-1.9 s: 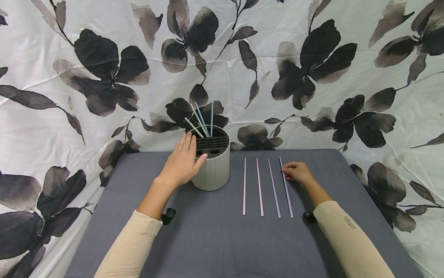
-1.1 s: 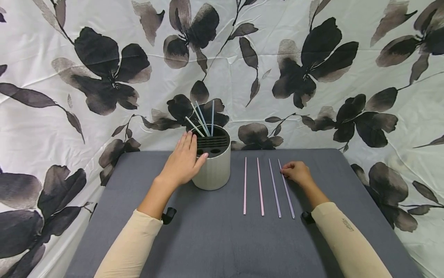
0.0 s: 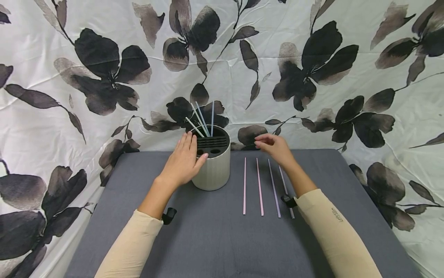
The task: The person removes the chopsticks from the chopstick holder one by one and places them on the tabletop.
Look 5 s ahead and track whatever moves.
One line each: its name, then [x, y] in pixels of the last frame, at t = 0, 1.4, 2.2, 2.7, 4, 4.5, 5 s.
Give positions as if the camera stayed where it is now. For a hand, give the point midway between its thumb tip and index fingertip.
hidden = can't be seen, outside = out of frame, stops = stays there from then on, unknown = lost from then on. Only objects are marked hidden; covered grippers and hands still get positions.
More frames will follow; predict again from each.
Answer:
light blue chopstick: [212, 120] [212, 118] [219, 113] [243, 92] [296, 153] [298, 177] [297, 186]
right hand: [260, 142] [216, 119] [226, 103] [254, 80] [302, 137] [302, 160] [299, 169]

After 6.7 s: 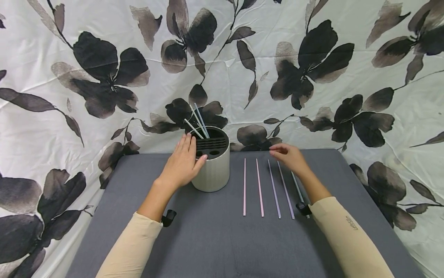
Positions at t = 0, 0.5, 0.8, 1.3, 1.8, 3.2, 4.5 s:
light blue chopstick: [202, 120] [202, 120] [202, 120] [202, 120] [201, 120] [236, 93] [299, 149]
right hand: [276, 151] [250, 134] [234, 125] [212, 121] [205, 119] [247, 81] [306, 133]

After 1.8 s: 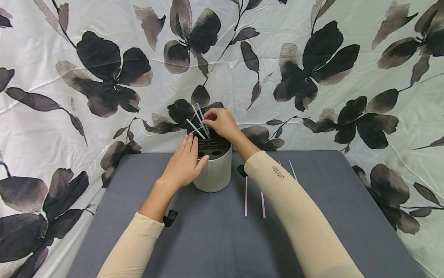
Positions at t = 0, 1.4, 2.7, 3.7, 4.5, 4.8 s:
light blue chopstick: [203, 120] [240, 94] [303, 152] [313, 188] [313, 192] [314, 192]
right hand: [208, 120] [250, 82] [309, 134] [312, 168] [311, 172] [312, 172]

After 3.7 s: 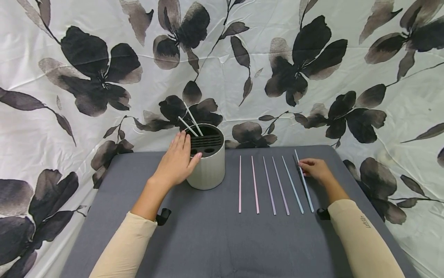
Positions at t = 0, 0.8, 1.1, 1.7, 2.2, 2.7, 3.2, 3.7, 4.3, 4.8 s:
pale green chopstick: [194, 119] [194, 119] [194, 119] [194, 119] [194, 119] [194, 119] [194, 119] [192, 117] [198, 115] [210, 102]
right hand: [305, 164] [303, 168] [304, 168] [291, 156] [262, 139] [230, 124] [206, 117] [197, 118] [201, 113] [213, 94]

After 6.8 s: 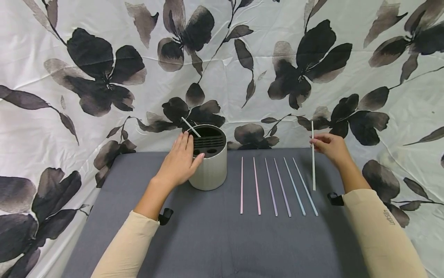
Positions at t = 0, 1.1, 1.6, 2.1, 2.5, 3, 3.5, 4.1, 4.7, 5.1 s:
pale green chopstick: [314, 156] [315, 176] [316, 181] [314, 188] stops
pale green chopstick: [191, 127] [191, 127] [191, 127] [191, 127] [191, 127] [191, 127] [191, 127] [190, 127] [194, 125] [208, 117]
right hand: [317, 139] [312, 164] [313, 166] [311, 164] [295, 154] [259, 136] [220, 127] [200, 132] [201, 129] [211, 113]

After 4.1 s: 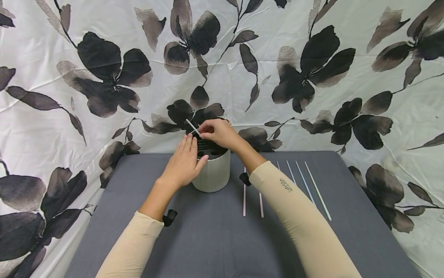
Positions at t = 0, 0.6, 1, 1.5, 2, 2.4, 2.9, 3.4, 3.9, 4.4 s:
pale green chopstick: [194, 128] [198, 127] [212, 119] [242, 96] [285, 98] [312, 132] [335, 184] [336, 207] [335, 214] [334, 208]
right hand: [204, 134] [205, 131] [215, 116] [250, 87] [293, 89] [321, 120] [339, 166] [339, 190] [336, 198] [335, 192]

